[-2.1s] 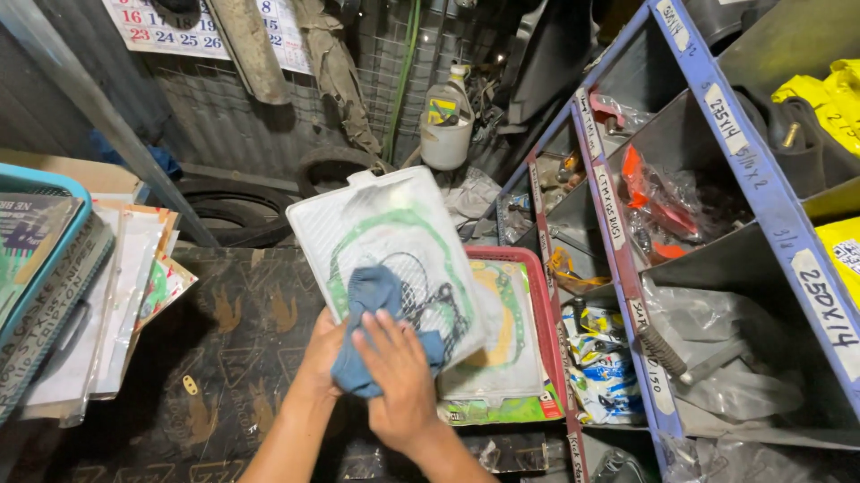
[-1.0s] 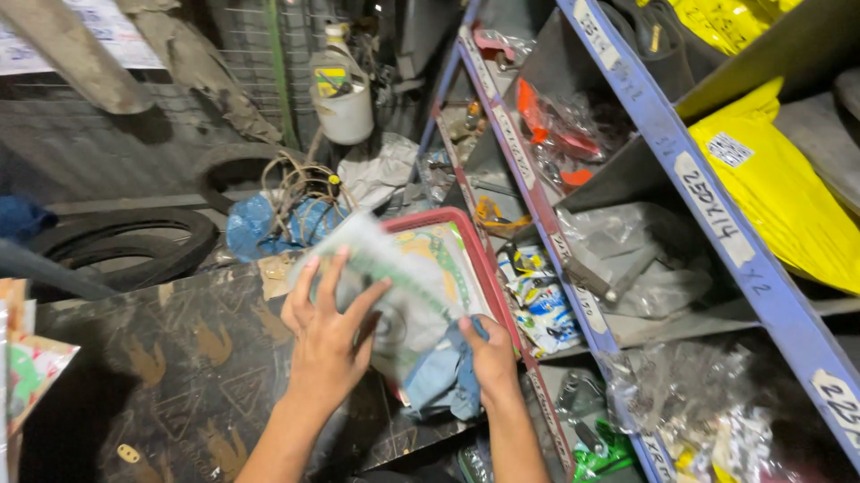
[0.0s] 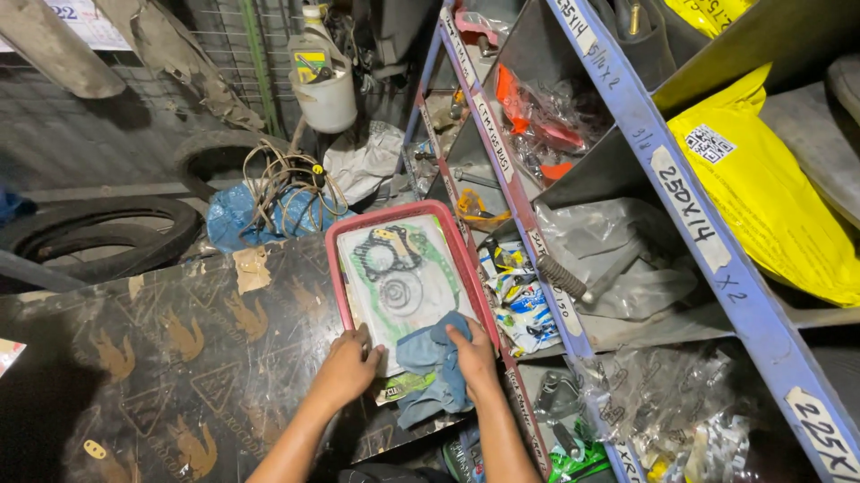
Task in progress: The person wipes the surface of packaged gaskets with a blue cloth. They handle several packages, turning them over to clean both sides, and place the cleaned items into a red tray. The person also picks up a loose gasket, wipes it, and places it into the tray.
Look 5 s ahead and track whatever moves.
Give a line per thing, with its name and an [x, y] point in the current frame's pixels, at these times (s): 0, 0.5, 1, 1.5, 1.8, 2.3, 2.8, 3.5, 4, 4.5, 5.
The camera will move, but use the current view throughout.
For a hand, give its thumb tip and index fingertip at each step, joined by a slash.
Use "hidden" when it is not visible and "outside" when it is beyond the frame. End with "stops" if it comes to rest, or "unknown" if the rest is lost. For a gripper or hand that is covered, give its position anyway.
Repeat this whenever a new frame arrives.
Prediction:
blue cloth: [434, 366] [432, 375] [431, 374] [441, 364] [379, 377] outside outside outside outside outside outside
large white package of green and black gaskets: [400, 288] [396, 284] [333, 342] stops
left hand: [380, 350]/[367, 335] [410, 345]/[409, 302] [410, 343]/[407, 302] [402, 331]/[402, 315] [353, 362]/[362, 372] outside outside outside outside outside outside
right hand: [451, 332]/[451, 317] [415, 342]/[415, 303] [415, 338]/[414, 305] [420, 316]/[418, 305] [377, 313]/[362, 308] outside outside outside outside outside outside

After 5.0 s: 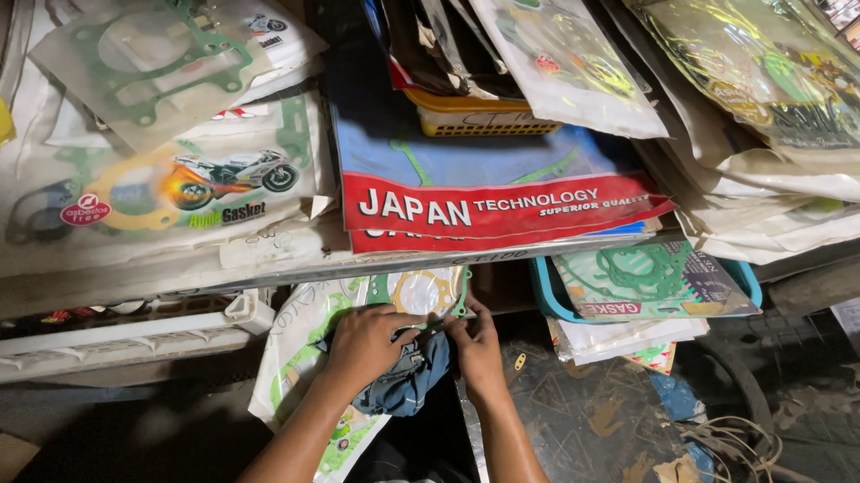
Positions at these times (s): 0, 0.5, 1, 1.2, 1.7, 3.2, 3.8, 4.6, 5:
blue cloth: [406, 376] [407, 378] [410, 395] [401, 427] outside outside outside outside outside
loose green ring gasket: [418, 286] [418, 289] [449, 296] [450, 306] [452, 317] outside outside outside outside
small packet with yellow gasket: [423, 291] [422, 290] [454, 302] [454, 313] [454, 333] outside [495, 410] outside outside
left hand: [413, 333]/[419, 320] [411, 334]/[420, 320] [391, 313]/[381, 294] [409, 353]/[396, 349] [382, 407]/[391, 418] outside outside/[518, 458] outside outside
right hand: [450, 321]/[459, 301] [452, 321]/[443, 322] [473, 336]/[468, 336] [468, 364]/[457, 362] outside/[390, 424] outside outside outside outside

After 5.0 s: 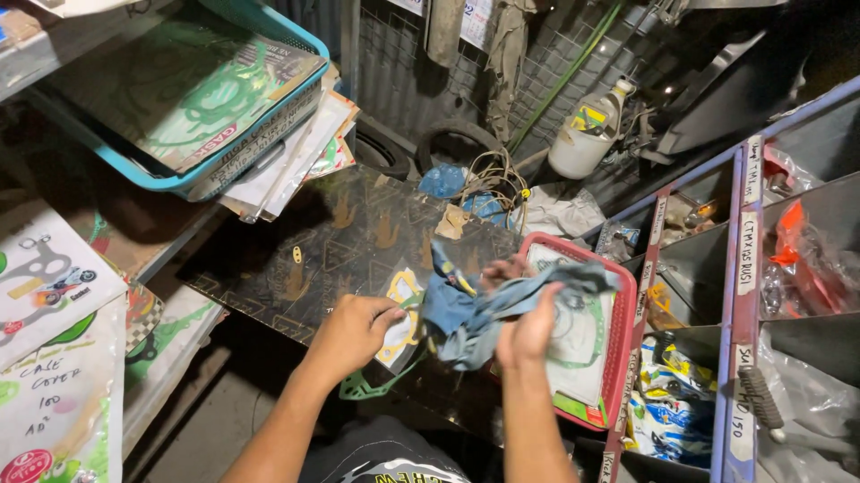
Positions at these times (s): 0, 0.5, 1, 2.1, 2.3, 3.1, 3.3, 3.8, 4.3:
blue cloth: [490, 306] [424, 345] [495, 305] [484, 301] [472, 303] [461, 314] [517, 297] [481, 300] [485, 300]
loose green ring gasket: [387, 356] [387, 352] [402, 339] [400, 353] [389, 358] [394, 360] [383, 343] [409, 358] [412, 344]
small packet with yellow gasket: [400, 317] [413, 301] [399, 324] [411, 331] [411, 341] [412, 337] [399, 327] [399, 318] [414, 314]
left hand: [394, 314]/[404, 322] [400, 318]/[405, 319] [391, 318]/[395, 322] [407, 319]/[410, 327] [412, 325]/[408, 336] [410, 322]/[410, 332] [390, 308]/[392, 317] [382, 301]/[386, 310] [404, 302]/[408, 310]
right hand: [564, 277]/[517, 254] [425, 336]/[429, 297] [526, 310]/[539, 282] [483, 315]/[484, 317] [442, 327]/[447, 312] [448, 330]/[454, 318] [507, 315]/[519, 294] [497, 310]/[498, 304] [471, 306]/[480, 294]

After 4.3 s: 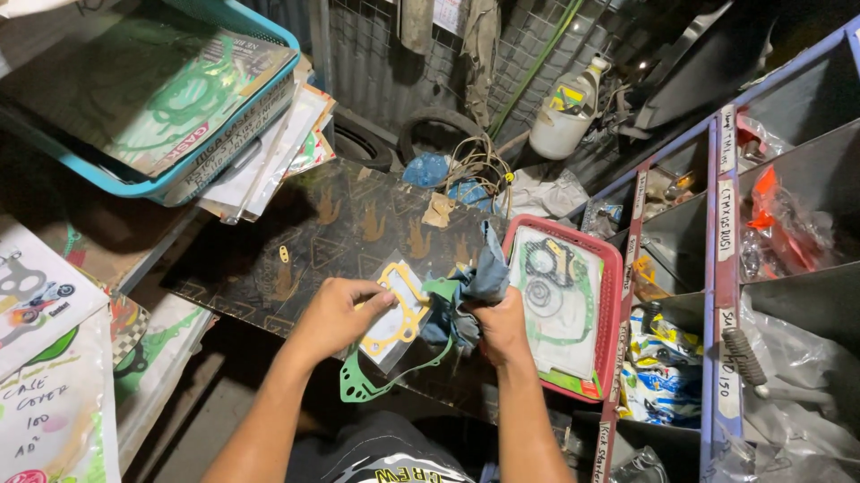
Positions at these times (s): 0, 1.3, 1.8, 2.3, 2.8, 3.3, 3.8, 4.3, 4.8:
blue cloth: [470, 293] [478, 288] [434, 290] [492, 292] [505, 339] [562, 345] [573, 349] [584, 344] [564, 364]
loose green ring gasket: [399, 343] [394, 336] [418, 354] [450, 302] [474, 302] [511, 325] [557, 308] [564, 283] [564, 283]
small packet with yellow gasket: [394, 314] [397, 312] [407, 345] [440, 297] [477, 268] [477, 268] [477, 268] [545, 316] [579, 300]
left hand: [387, 301]/[393, 309] [389, 290]/[394, 296] [409, 313]/[409, 316] [421, 288]/[422, 295] [427, 264]/[433, 272] [448, 265]/[449, 265] [456, 276]/[462, 273] [518, 342]/[516, 326] [547, 319]/[539, 305]
right hand: [456, 300]/[465, 286] [458, 298]/[464, 286] [432, 328]/[430, 317] [475, 329]/[478, 316] [504, 337]/[511, 326] [545, 359]/[555, 347] [581, 335]/[594, 341] [583, 337]/[593, 339] [578, 357]/[579, 359]

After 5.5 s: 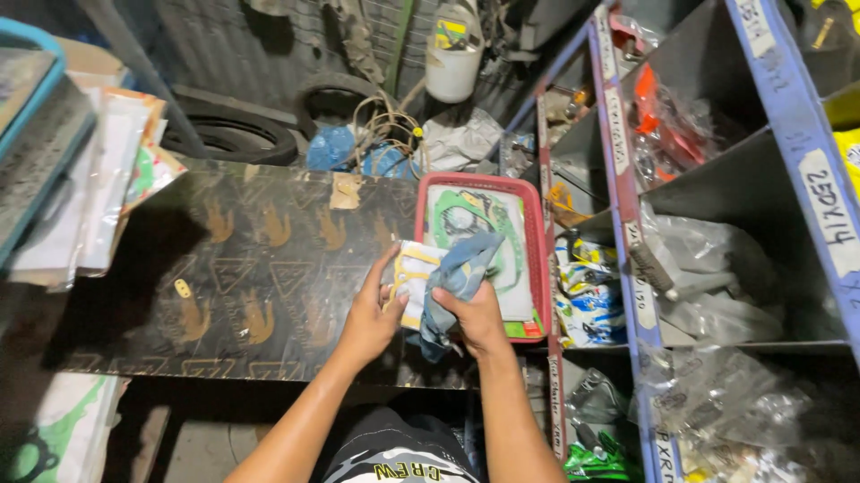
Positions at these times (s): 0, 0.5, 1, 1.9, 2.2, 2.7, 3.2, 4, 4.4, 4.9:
blue cloth: [454, 284] [411, 311] [402, 312] [435, 268] [393, 289] [345, 300] [315, 312] [332, 270] [304, 309] [403, 271]
small packet with yellow gasket: [419, 284] [358, 314] [311, 345] [357, 309] [358, 316] [289, 298] [237, 297] [247, 317] [241, 292] [286, 308]
left hand: [403, 298]/[395, 247] [364, 302]/[351, 333] [353, 317]/[336, 350] [346, 279]/[356, 273] [326, 285]/[364, 260] [310, 284]/[343, 254] [260, 281]/[312, 247] [283, 283]/[332, 274] [266, 273]/[304, 234] [294, 295]/[306, 281]
right hand: [428, 297]/[447, 269] [425, 271]/[430, 266] [375, 311]/[391, 299] [435, 257]/[404, 268] [373, 295]/[380, 267] [324, 348]/[334, 288] [296, 355]/[281, 329] [298, 300]/[309, 250] [245, 357]/[251, 361] [459, 248]/[462, 221]

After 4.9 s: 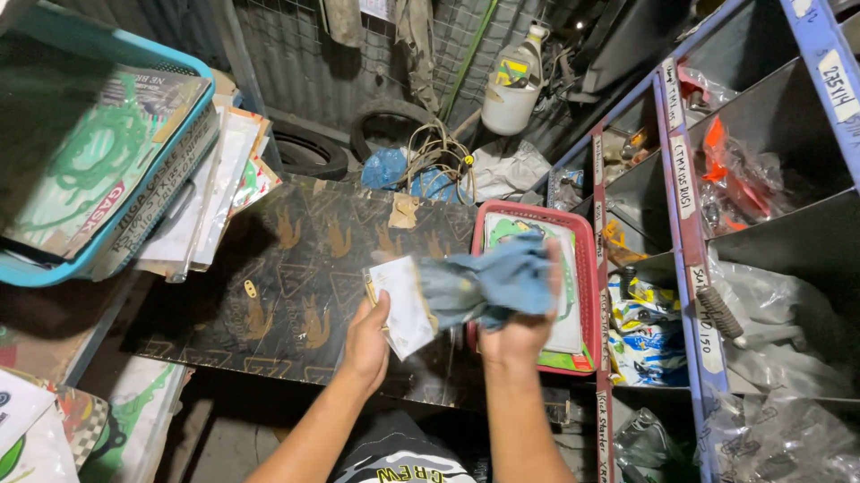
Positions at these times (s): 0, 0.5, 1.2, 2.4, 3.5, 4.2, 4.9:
blue cloth: [490, 284] [426, 285] [481, 287] [428, 285] [486, 278] [437, 296] [410, 308]
small packet with yellow gasket: [402, 307] [402, 339] [401, 302] [397, 292] [456, 311] [416, 304] [414, 281]
left hand: [382, 297]/[389, 285] [401, 292]/[415, 285] [390, 297]/[384, 276] [403, 284]/[415, 294] [439, 284]/[454, 290] [425, 288]/[431, 260] [388, 266]/[424, 246]
right hand: [549, 267]/[551, 242] [429, 296]/[408, 289] [490, 286]/[492, 274] [393, 322]/[408, 273] [475, 292]/[489, 260] [429, 314]/[430, 280] [410, 325]/[399, 282]

